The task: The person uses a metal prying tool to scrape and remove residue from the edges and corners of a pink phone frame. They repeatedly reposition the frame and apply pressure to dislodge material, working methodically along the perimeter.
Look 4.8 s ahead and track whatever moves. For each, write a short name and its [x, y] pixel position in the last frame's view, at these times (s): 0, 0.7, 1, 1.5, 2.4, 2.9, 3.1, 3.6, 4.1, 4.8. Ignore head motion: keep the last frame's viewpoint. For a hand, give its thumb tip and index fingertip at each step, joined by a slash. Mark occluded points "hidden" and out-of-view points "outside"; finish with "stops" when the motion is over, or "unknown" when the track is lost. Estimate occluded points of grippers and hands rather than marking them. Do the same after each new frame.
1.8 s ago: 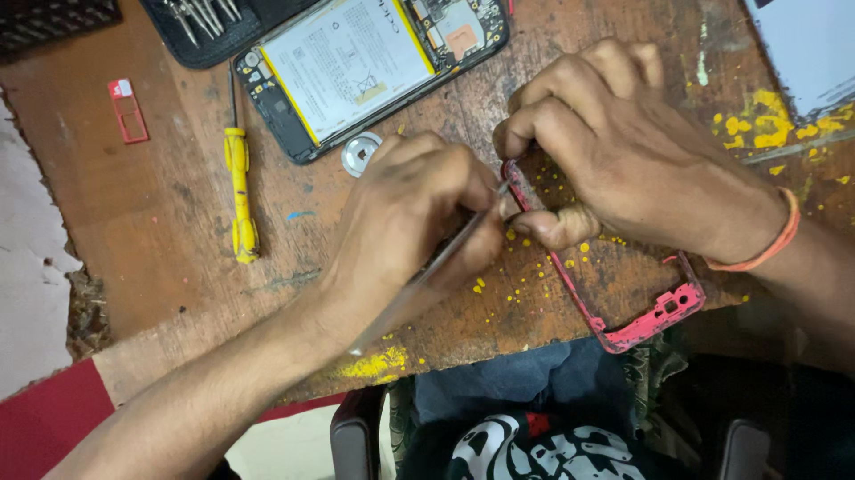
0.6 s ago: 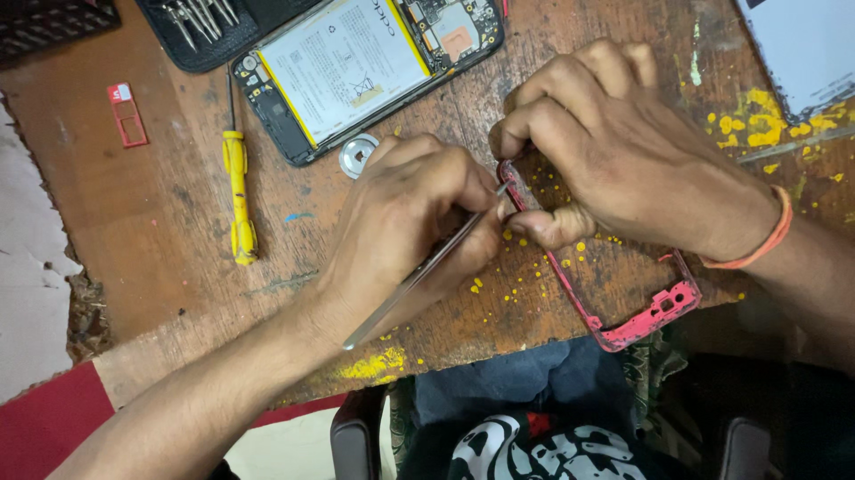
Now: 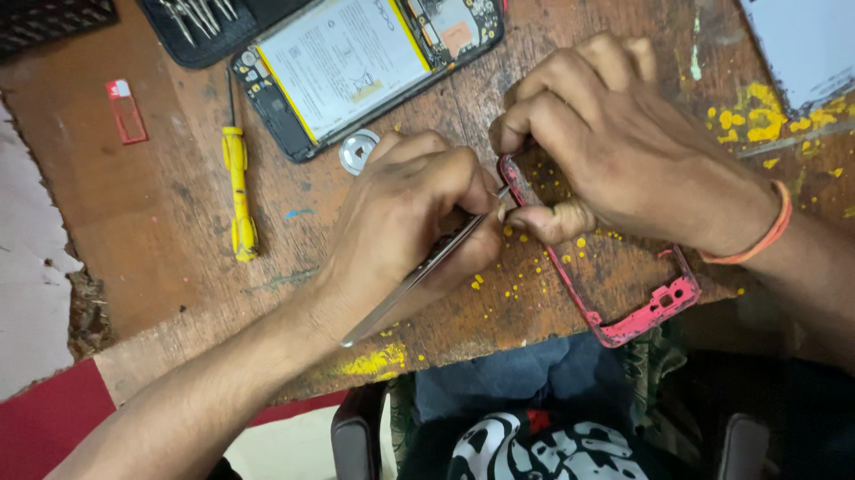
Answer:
metal tweezers (prying tool): [423, 268] [418, 268] [470, 252] [477, 239] [456, 261] [459, 247] [458, 243] stops
pink phone frame: [598, 243] [598, 246] [599, 242] [599, 245] [611, 230] [612, 235] [611, 238] [603, 234] stops
left hand: [492, 234]/[474, 217] [494, 222]/[476, 205] [495, 223]/[506, 172] [501, 212]/[493, 189] [469, 248]/[481, 204] [471, 223]/[516, 158] [473, 212]/[511, 160] [469, 210]/[507, 156] stops
right hand: [513, 225]/[524, 136] [514, 231]/[520, 134] [519, 231]/[516, 135] [526, 235]/[519, 125] [572, 119]/[555, 115] [595, 218]/[548, 190] [573, 207]/[537, 178] [564, 211]/[533, 185] [549, 215]/[532, 190] [538, 208]/[524, 188]

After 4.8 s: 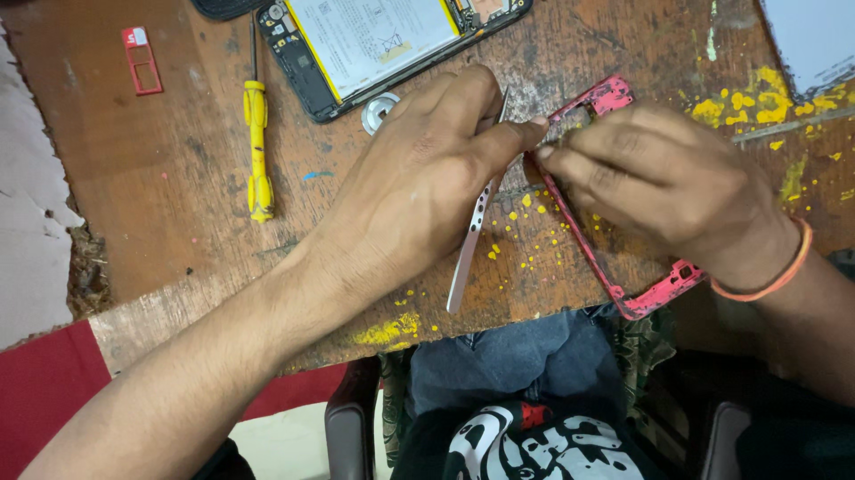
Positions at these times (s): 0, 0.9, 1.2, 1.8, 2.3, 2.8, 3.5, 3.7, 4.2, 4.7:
metal tweezers (prying tool): [480, 207] [481, 205] [481, 205] [480, 205] [480, 211] [461, 259] [455, 240] [460, 239] [447, 245] [452, 248]
pink phone frame: [624, 204] [628, 204] [625, 199] [623, 204] [623, 205] [619, 198] [595, 212] [623, 220] stops
left hand: [488, 185]/[533, 125] [488, 184]/[533, 126] [487, 181]/[535, 123] [490, 183]/[531, 126] [491, 181]/[533, 121] [528, 209]/[512, 201] [503, 189]/[502, 177] [507, 196]/[500, 172] [504, 207]/[493, 190] [507, 210]/[495, 189]
right hand: [561, 180]/[551, 157] [577, 167]/[563, 133] [583, 178]/[557, 148] [583, 177]/[545, 150] [604, 177]/[613, 113] [577, 138]/[550, 118] [526, 222]/[567, 93] [557, 218]/[569, 124] [551, 215]/[573, 132] [546, 211]/[568, 132]

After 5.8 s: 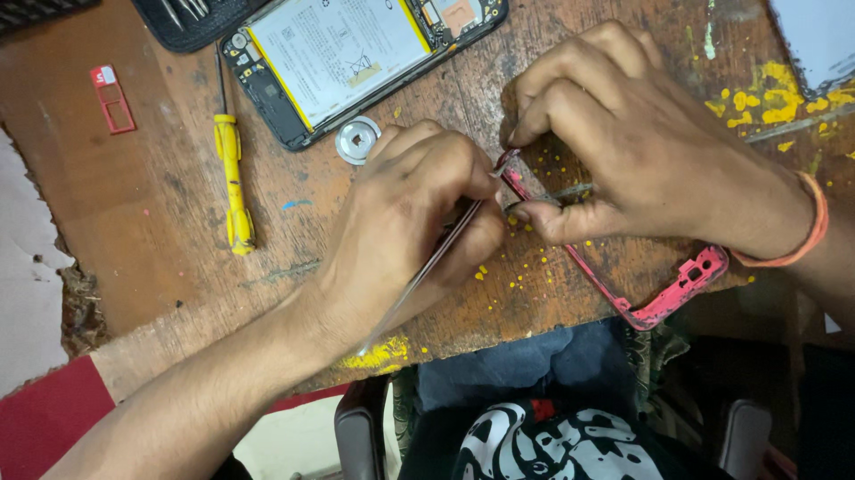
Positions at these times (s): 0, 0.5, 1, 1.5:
right hand: [531, 208]/[543, 132] [530, 229]/[547, 130] [543, 248]/[541, 128] [543, 256]/[542, 130]

